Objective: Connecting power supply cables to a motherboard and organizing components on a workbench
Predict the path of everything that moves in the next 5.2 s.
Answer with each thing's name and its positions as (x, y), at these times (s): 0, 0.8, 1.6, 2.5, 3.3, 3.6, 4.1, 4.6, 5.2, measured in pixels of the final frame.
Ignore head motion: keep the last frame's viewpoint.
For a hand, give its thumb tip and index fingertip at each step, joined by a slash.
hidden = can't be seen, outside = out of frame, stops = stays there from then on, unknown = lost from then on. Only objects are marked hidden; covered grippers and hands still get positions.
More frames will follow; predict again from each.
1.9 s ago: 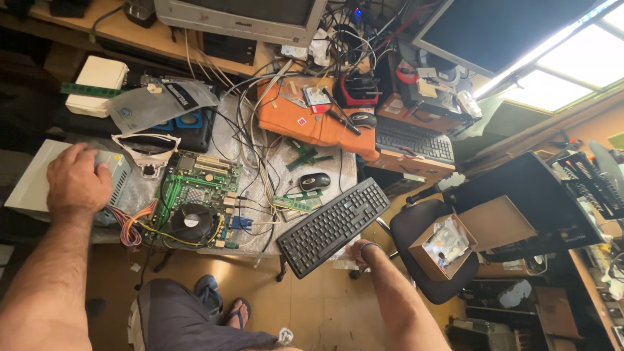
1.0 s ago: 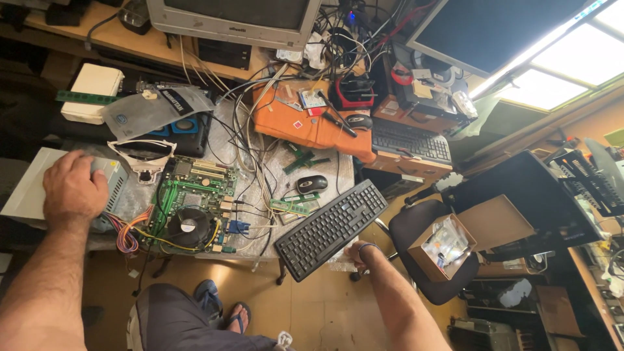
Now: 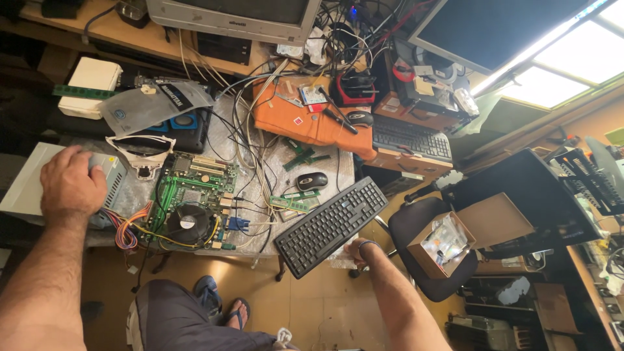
right hand: (352, 256)/(355, 261) (345, 247)/(354, 260) (343, 245)/(355, 259) (353, 259)/(350, 260) (343, 246)/(356, 260) (345, 249)/(356, 261) (362, 263)/(352, 257) (345, 249)/(354, 263) (287, 193)/(297, 188)

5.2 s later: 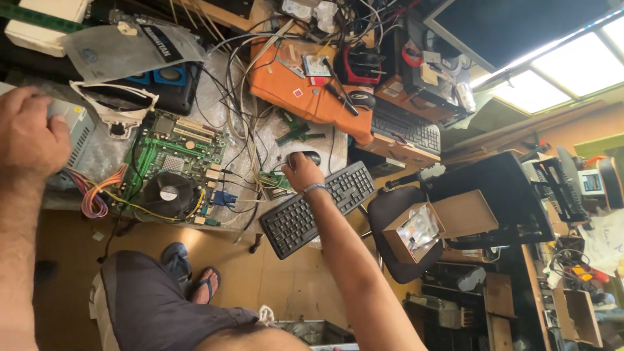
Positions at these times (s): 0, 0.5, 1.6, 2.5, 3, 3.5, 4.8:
right hand: (283, 166)/(293, 162) (280, 155)/(279, 156) (283, 148)/(285, 143) (323, 157)/(326, 156) (318, 162)/(320, 162) (317, 164)/(318, 165) (313, 165)/(314, 166)

